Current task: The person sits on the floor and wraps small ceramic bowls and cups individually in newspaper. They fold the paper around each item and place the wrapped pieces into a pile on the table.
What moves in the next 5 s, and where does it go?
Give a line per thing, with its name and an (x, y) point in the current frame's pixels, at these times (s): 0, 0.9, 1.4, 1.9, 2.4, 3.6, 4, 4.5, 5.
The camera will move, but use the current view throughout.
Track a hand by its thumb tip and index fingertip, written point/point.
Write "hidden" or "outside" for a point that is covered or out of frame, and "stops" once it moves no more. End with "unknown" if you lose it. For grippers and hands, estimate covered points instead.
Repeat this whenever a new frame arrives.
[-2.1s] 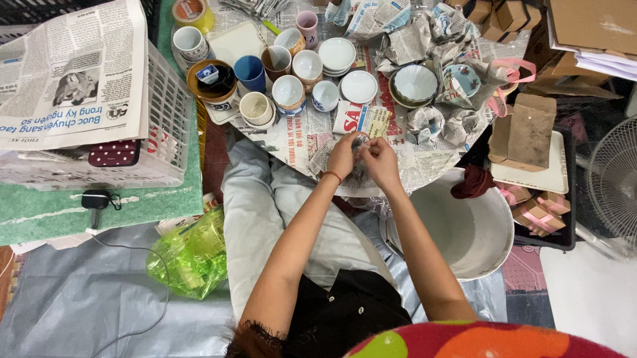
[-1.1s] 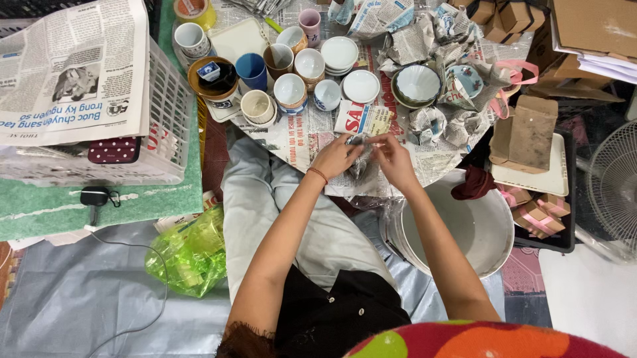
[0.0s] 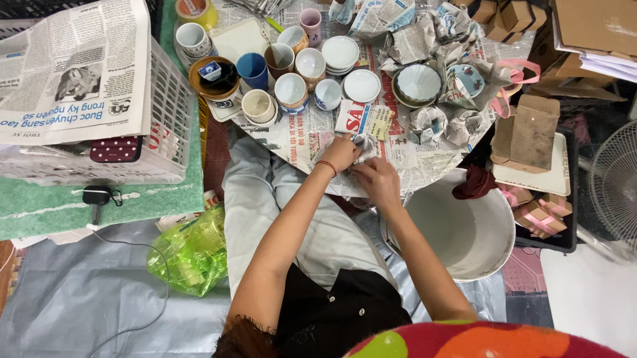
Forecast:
small cup wrapped in newspaper: (358, 152) (353, 154) (356, 152) (358, 151) (359, 151) (413, 143) (525, 85) (490, 79) (475, 80)
left hand: (360, 151)/(353, 156) (347, 172)/(350, 154) (353, 167)/(351, 159) (358, 158)/(354, 144) (363, 158)/(357, 156) (374, 124)/(378, 114) (462, 98)/(442, 67) (455, 91)/(456, 87) (459, 105)/(453, 101)
right hand: (356, 175)/(355, 168) (354, 165)/(357, 159) (367, 156)/(364, 152) (360, 165)/(361, 157) (362, 167)/(363, 155) (402, 156)/(411, 153) (538, 84)/(533, 85) (495, 79)/(495, 81) (466, 80)/(482, 75)

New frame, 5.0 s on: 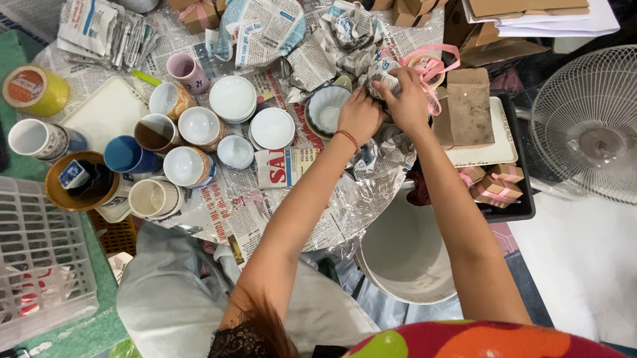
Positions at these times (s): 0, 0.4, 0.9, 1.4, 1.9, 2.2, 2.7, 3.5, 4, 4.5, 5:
small cup wrapped in newspaper: (386, 86) (377, 81) (364, 103) stops
newspaper sheet with pale blue panel: (234, 257) (234, 257) (157, 276) (167, 284) (176, 273) (201, 273) (201, 287) (215, 276) (212, 269) (209, 278) (213, 292)
small blue and white ceramic cup: (235, 152) (235, 152) (235, 152) (235, 152) (235, 152) (235, 152) (235, 152) (235, 152) (246, 161) (255, 207) (239, 219)
left hand: (378, 110)/(371, 106) (356, 101)/(360, 95) (198, 228)/(181, 215) (212, 251)/(186, 231) (238, 241)/(190, 225) (247, 252)/(225, 223) (186, 230)/(176, 223) (281, 229)/(252, 196) (283, 224)/(252, 193) (270, 220)/(222, 194) (200, 239)/(176, 240)
right hand: (377, 87)/(392, 75) (373, 96)/(387, 75) (219, 239)/(188, 215) (227, 250)/(211, 217) (255, 192)/(253, 193) (271, 201)/(278, 194) (258, 236)/(255, 217) (252, 189)/(244, 167) (245, 190)/(250, 180) (254, 228)/(263, 218) (244, 243)/(244, 210)

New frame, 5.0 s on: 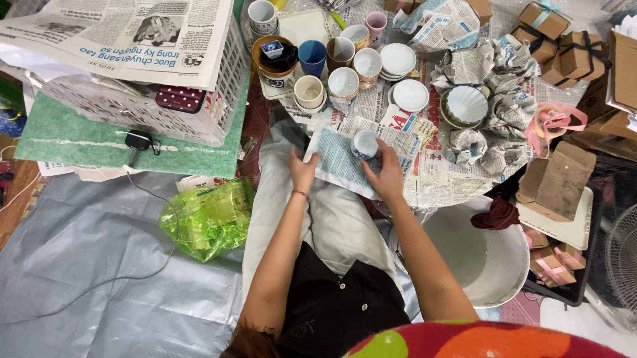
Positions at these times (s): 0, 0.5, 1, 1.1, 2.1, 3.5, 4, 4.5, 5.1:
newspaper sheet with pale blue panel: (356, 159) (379, 151) (378, 152) (376, 150) (365, 162) (360, 163) (372, 162) (376, 162) (369, 165)
small blue and white ceramic cup: (364, 146) (372, 151) (372, 151) (371, 151) (365, 146) (372, 152) (378, 153) stops
left hand: (316, 152)/(298, 144) (367, 153)/(364, 143) (374, 165)/(365, 151) (376, 159)/(365, 152) (360, 106)/(359, 103) (355, 126)/(362, 113) (368, 146)/(378, 134) (379, 150)/(379, 132) (376, 144)/(379, 118)
right hand: (361, 162)/(377, 138) (363, 163)/(382, 141) (373, 165)/(382, 142) (377, 158)/(388, 142) (364, 164)/(381, 140) stops

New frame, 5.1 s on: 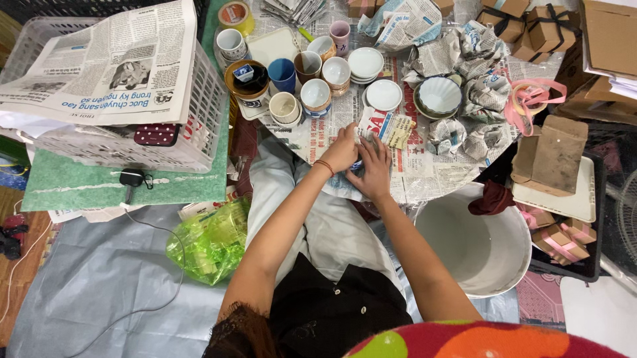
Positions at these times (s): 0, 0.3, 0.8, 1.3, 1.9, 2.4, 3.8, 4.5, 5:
left hand: (354, 147)/(354, 122) (341, 144)/(348, 127) (329, 166)/(323, 157) (349, 155)/(349, 152) (345, 156)/(342, 147) (342, 158)/(344, 148) (342, 159)/(344, 150) (343, 157)/(350, 145) (342, 158)/(349, 145)
right hand: (345, 169)/(357, 144) (345, 168)/(355, 145) (345, 168)/(354, 145) (344, 168)/(353, 146) (368, 156)/(384, 136) (372, 145)/(374, 145) (350, 142)/(351, 138) (363, 156)/(387, 137) (365, 147)/(366, 147)

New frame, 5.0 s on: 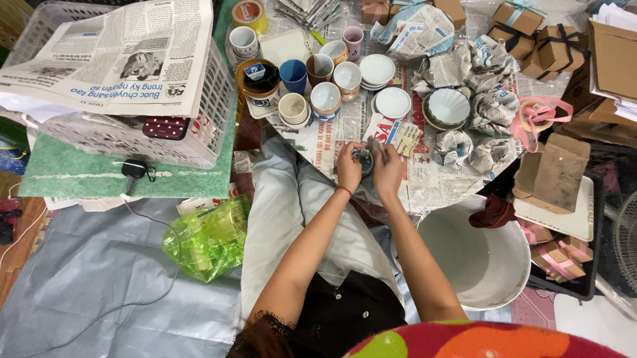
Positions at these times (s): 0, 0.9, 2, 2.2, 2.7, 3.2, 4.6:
right hand: (377, 150)/(379, 150) (360, 171)/(360, 165) (389, 166)/(395, 172) (380, 160)/(401, 164) (380, 160)/(381, 157) (369, 173)/(368, 157) (381, 163)/(391, 163)

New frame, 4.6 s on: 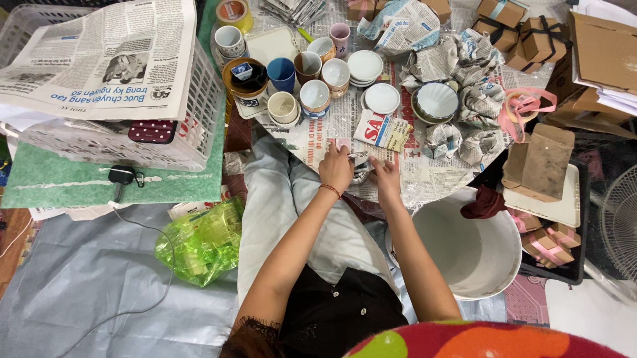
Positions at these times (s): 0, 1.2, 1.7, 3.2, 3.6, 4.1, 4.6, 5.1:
left hand: (350, 162)/(345, 153) (348, 170)/(365, 148) (350, 171)/(361, 146) (359, 167)/(353, 165) (363, 171)/(361, 164) (367, 177)/(362, 165) (368, 177)/(354, 168) (365, 180)/(354, 170)
right hand: (373, 159)/(383, 158) (383, 143)/(381, 142) (374, 155)/(370, 153) (387, 154)/(370, 145) (387, 150)/(370, 143) (368, 155)/(364, 142) (364, 161)/(359, 151) (364, 167)/(362, 155)

